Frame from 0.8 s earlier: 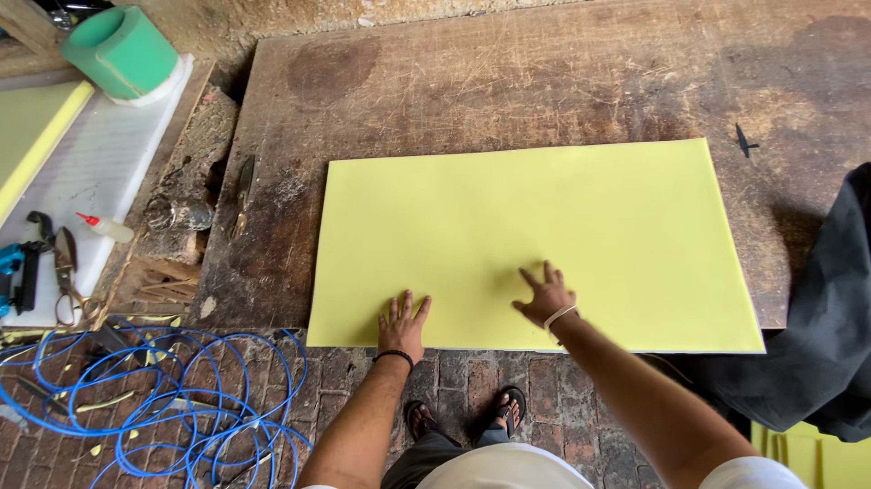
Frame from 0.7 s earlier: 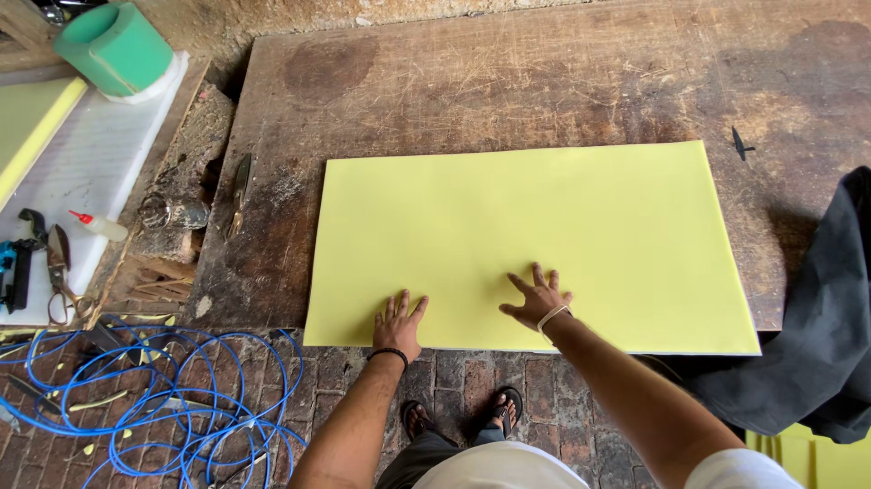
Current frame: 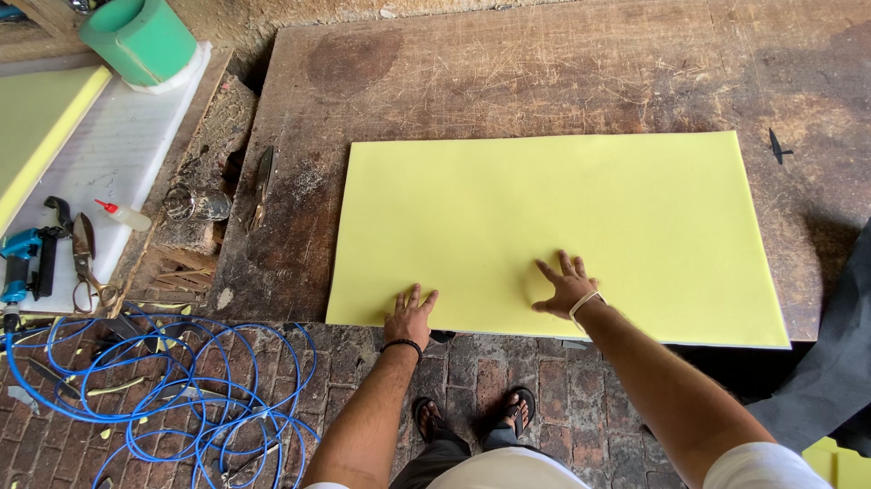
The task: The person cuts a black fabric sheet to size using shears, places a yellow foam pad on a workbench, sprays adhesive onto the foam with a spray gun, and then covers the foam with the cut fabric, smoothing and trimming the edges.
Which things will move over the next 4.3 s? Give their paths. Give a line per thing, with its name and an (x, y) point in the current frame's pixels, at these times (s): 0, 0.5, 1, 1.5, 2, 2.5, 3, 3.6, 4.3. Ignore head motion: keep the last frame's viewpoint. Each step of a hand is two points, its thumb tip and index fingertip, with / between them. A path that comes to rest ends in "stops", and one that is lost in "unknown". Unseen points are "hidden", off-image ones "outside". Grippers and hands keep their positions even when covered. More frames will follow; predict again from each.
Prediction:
metal spray gun: (197, 205) (197, 205) (197, 205) (197, 205) (197, 205) (225, 214) (191, 191) (351, 171) (440, 156)
blue air hose: (197, 397) (197, 397) (197, 397) (197, 397) (197, 397) (197, 397) (197, 397) (197, 397) (277, 344)
left hand: (420, 328)/(435, 290) (410, 323)/(438, 289) (407, 320)/(437, 286) (406, 340)/(411, 302) (295, 272)/(286, 261) (209, 221)/(161, 194) (158, 195)/(117, 167) (207, 171)/(205, 136) (288, 341)/(285, 354)
right hand: (529, 313)/(535, 261) (532, 344)/(527, 283) (527, 348)/(533, 281) (508, 308)/(536, 270) (412, 300)/(422, 278) (315, 306)/(324, 262) (303, 283)/(321, 252) (290, 220)/(310, 195) (382, 188)/(391, 191)

